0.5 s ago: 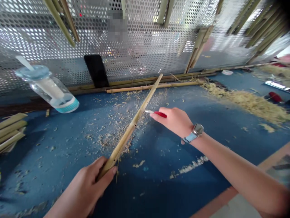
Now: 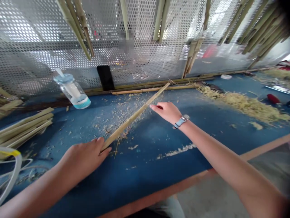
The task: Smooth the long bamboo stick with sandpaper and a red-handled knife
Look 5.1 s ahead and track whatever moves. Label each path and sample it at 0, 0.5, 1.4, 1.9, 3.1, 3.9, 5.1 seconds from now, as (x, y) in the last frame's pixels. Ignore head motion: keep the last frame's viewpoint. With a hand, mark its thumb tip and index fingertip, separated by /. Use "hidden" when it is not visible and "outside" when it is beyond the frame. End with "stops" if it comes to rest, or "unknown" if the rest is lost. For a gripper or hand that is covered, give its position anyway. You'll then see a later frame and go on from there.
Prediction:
long split bamboo stick: (135, 117) (126, 123) (131, 128) (127, 126) hidden (129, 124) (128, 123)
red-handled knife: (158, 107) (148, 115) (144, 114) (144, 125) stops
left hand: (109, 147)/(102, 150) (134, 121)/(131, 129) (135, 124)/(137, 133) (132, 125)/(128, 129) unknown
right hand: (150, 106)/(161, 112) (140, 116)/(151, 122) (140, 116)/(151, 122) (137, 125)/(150, 130) (138, 126)/(149, 129) (137, 127)/(150, 131) (138, 127)/(151, 131)

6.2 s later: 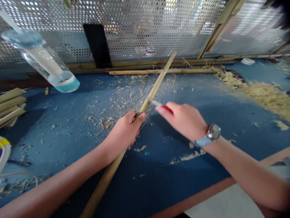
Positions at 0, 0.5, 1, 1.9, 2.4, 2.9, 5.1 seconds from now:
long split bamboo stick: (138, 116) (136, 121) (124, 125) (122, 136) (125, 137) (122, 138) hidden
red-handled knife: (164, 108) (159, 117) (169, 94) (153, 119) (167, 95) (165, 102) (161, 107)
left hand: (144, 116)/(139, 125) (143, 120)/(137, 128) (128, 128)/(123, 132) (122, 142)/(119, 140) (122, 145)/(119, 144) (119, 142)/(120, 142) unknown
right hand: (157, 109)/(170, 117) (151, 115)/(167, 122) (158, 98)/(168, 107) (151, 111)/(165, 115) (155, 102)/(168, 110) (155, 103)/(171, 112) (154, 108)/(172, 113)

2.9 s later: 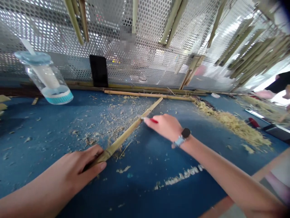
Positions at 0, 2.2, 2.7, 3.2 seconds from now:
red-handled knife: (152, 121) (149, 125) (148, 123) (158, 115)

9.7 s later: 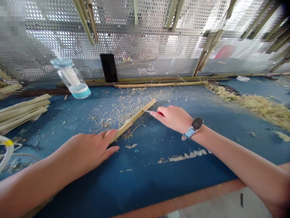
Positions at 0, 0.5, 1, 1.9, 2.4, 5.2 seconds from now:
long split bamboo stick: (116, 136) (104, 150) (118, 136) (122, 135) (123, 138) (120, 138)
red-handled knife: (158, 113) (157, 112) (150, 118) (156, 109) (147, 124) (146, 123)
left hand: (112, 146)/(110, 137) (99, 156)/(100, 148) (118, 142)/(125, 133) (116, 148)/(126, 139) (109, 154)/(126, 146) (117, 152)/(120, 146)
right hand: (151, 113)/(163, 120) (149, 112)/(162, 119) (141, 119)/(156, 125) (145, 113)/(161, 120) (139, 120)/(156, 125) (138, 123)/(156, 129)

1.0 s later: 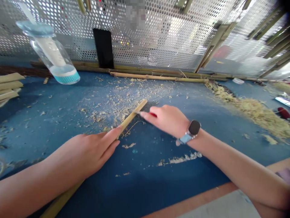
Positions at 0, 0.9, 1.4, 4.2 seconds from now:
red-handled knife: (151, 114) (158, 105) (147, 121) (147, 119)
left hand: (114, 141)/(122, 129) (111, 146)/(122, 135) (102, 152)/(122, 143) (112, 152)/(115, 144)
right hand: (141, 114)/(156, 122) (146, 107)/(162, 117) (139, 115)/(157, 122) (137, 118)/(156, 127)

